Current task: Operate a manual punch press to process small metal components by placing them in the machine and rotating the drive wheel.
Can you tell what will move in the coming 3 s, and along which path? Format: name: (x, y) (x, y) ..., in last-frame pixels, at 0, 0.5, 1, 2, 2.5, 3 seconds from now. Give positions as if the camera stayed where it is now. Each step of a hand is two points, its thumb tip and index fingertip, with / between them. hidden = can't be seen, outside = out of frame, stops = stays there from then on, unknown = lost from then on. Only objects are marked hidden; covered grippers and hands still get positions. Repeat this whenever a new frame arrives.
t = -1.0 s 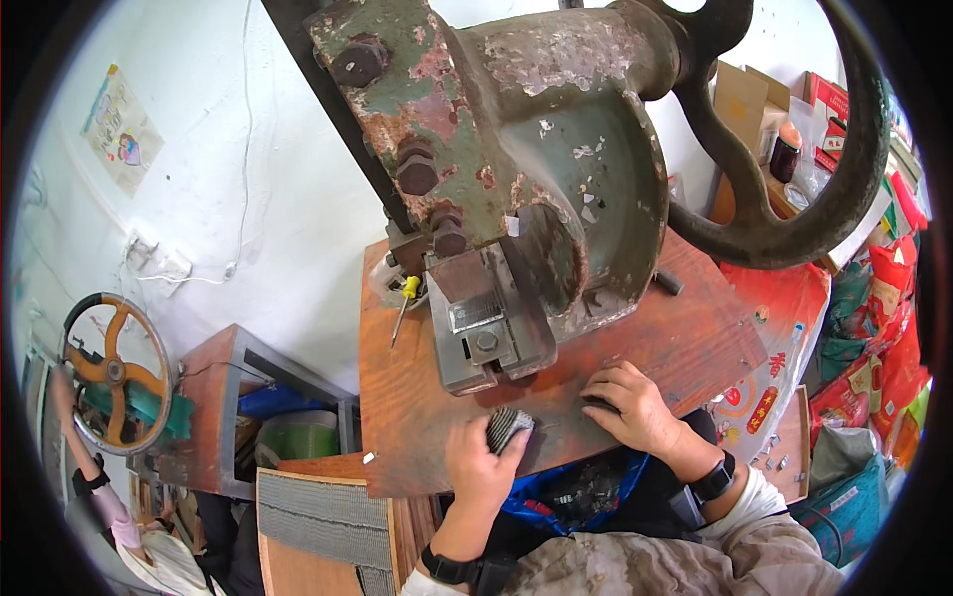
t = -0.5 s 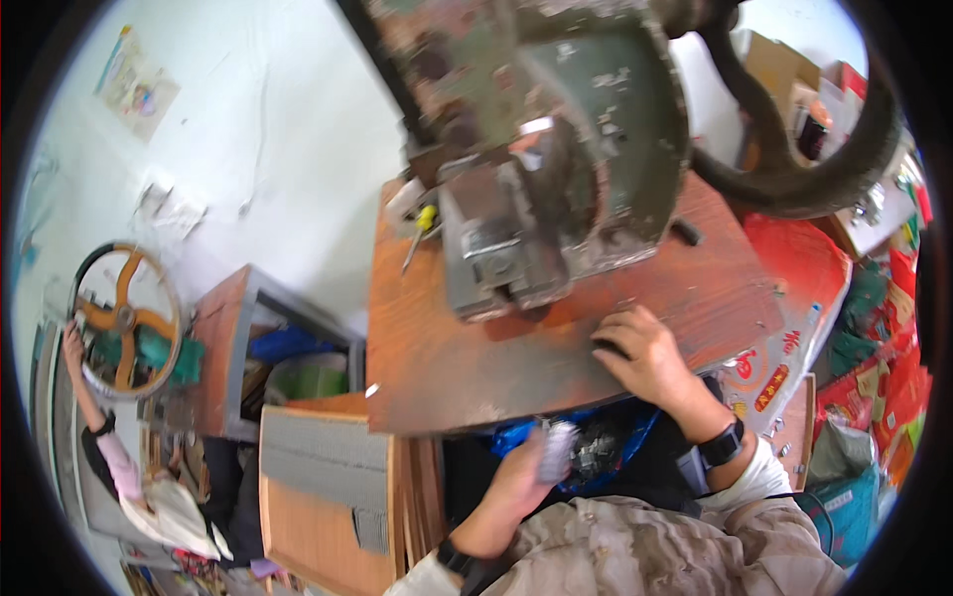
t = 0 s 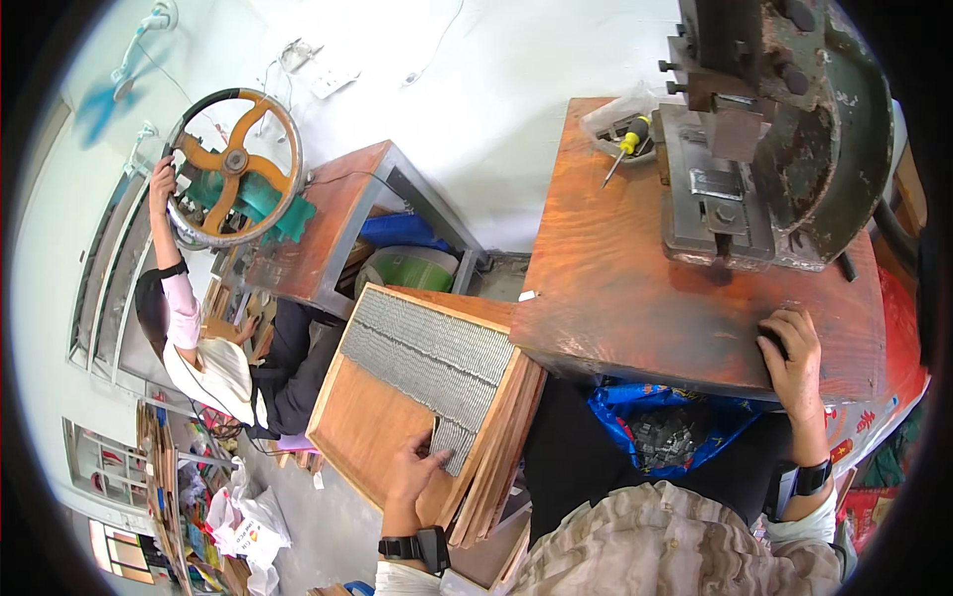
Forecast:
stack of small ridged metal pieces: (445, 440) (441, 433) (429, 440) (741, 172) stops
left hand: (441, 449)/(427, 430) (451, 454)/(438, 428) (429, 456)/(417, 436) (678, 164)/(682, 150) (673, 172)/(681, 156) (684, 172)/(691, 157)
right hand: (766, 342)/(770, 327) (771, 339)/(774, 324) (772, 341)/(777, 325) (753, 344)/(760, 328) (707, 204)/(743, 169) (713, 203)/(739, 165)

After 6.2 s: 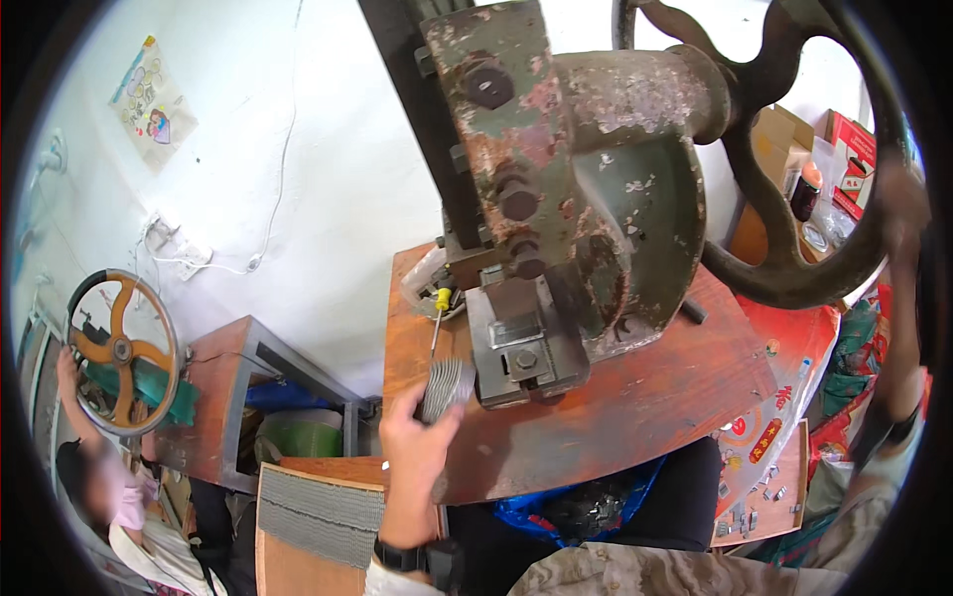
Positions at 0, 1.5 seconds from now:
stack of small ridged metal pieces: (444, 390) (507, 518)
large dark iron drive wheel: (774, 127) (747, 180)
left hand: (435, 423)/(409, 405) (466, 495)/(522, 502)
right hand: (806, 293)/(800, 273) (655, 400)/(656, 392)

